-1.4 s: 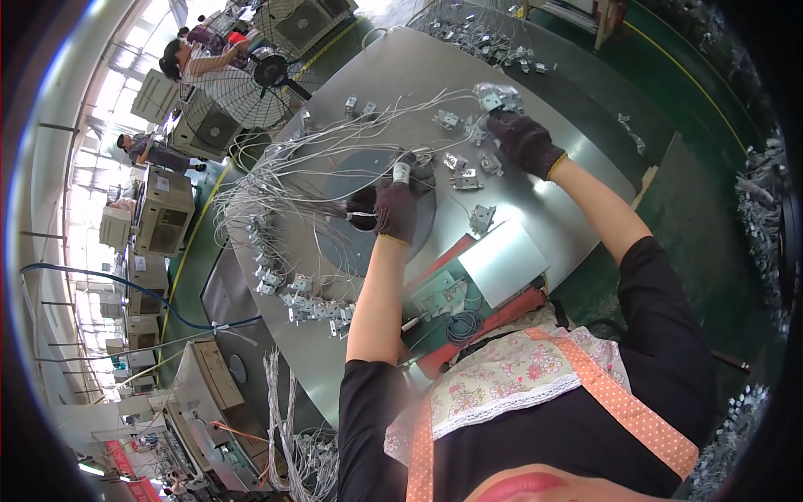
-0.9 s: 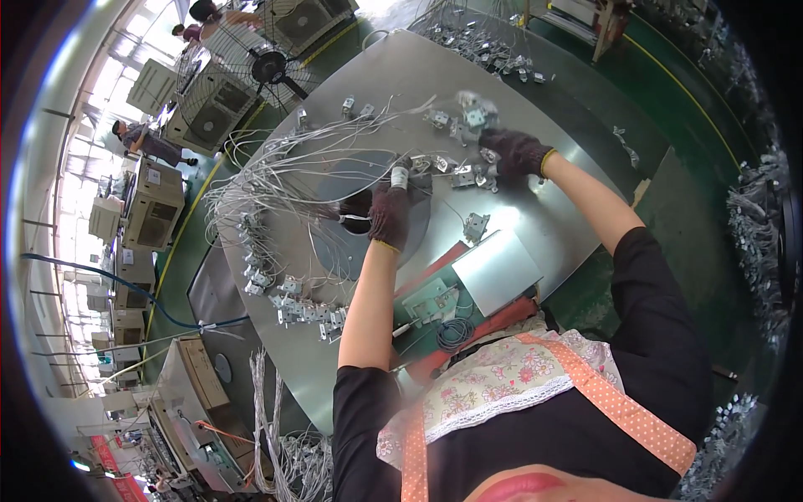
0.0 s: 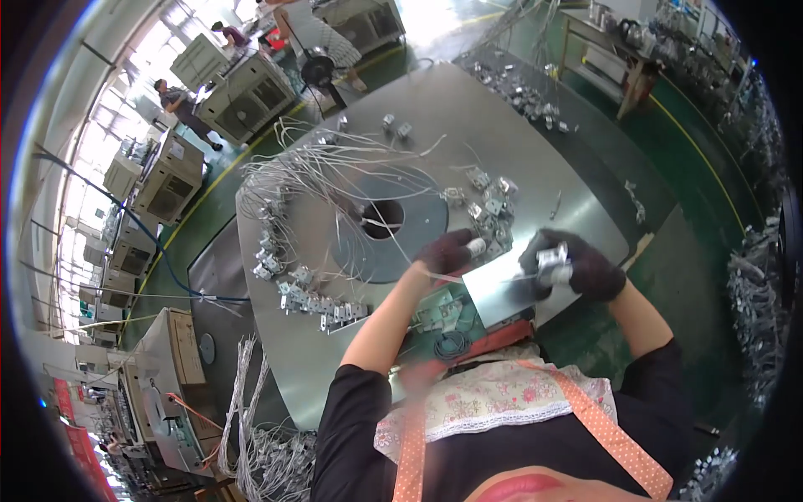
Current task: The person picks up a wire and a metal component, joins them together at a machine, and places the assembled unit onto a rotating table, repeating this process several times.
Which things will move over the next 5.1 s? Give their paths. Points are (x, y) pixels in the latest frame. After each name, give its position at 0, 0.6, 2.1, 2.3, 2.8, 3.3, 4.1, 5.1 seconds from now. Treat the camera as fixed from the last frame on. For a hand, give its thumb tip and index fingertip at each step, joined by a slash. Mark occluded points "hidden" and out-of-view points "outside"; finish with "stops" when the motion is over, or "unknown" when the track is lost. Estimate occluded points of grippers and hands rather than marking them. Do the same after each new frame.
metal component with wire: (552, 260) (444, 245) (432, 294) (435, 290) (456, 306) (460, 287) (424, 313) hidden
left hand: (481, 248)/(480, 237) (377, 281)/(369, 279) (386, 291)/(380, 284) (384, 292)/(379, 286) (392, 290)/(386, 284) (380, 301)/(375, 292) (376, 303)/(366, 305) (438, 325)/(433, 299)
right hand: (548, 279)/(532, 258) (446, 259)/(434, 251) (445, 304)/(415, 270) (450, 304)/(421, 270) (456, 324)/(430, 285) (470, 306)/(447, 274) (443, 313)/(427, 303) (446, 321)/(416, 299)

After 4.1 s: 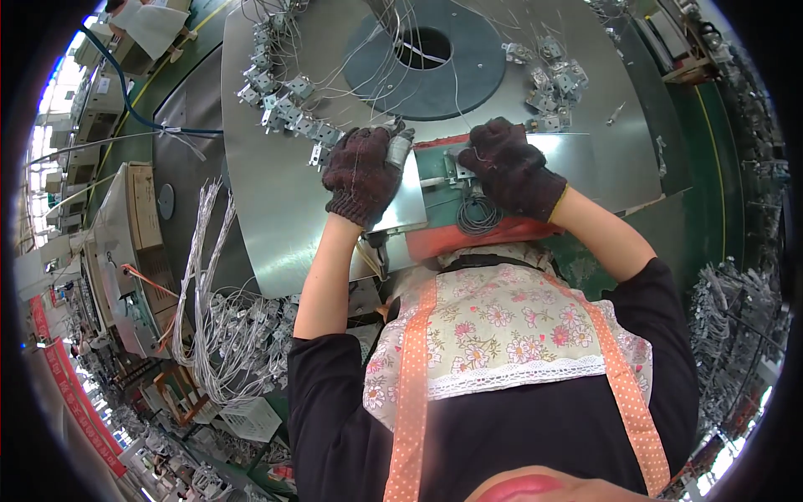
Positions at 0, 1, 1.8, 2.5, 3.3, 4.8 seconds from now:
metal component with wire: hidden hidden hidden hidden (615, 154) (592, 138)
left hand: (406, 140)/(389, 141) (469, 187)/(470, 156) (451, 180)/(444, 150) (457, 184)/(449, 154) (456, 186)/(451, 146) (465, 182)/(457, 164)
right hand: (482, 175)/(466, 157) (487, 185)/(466, 147) (536, 126)/(518, 110) (571, 116)/(570, 98) (630, 138)/(597, 114) (612, 159)/(593, 124)

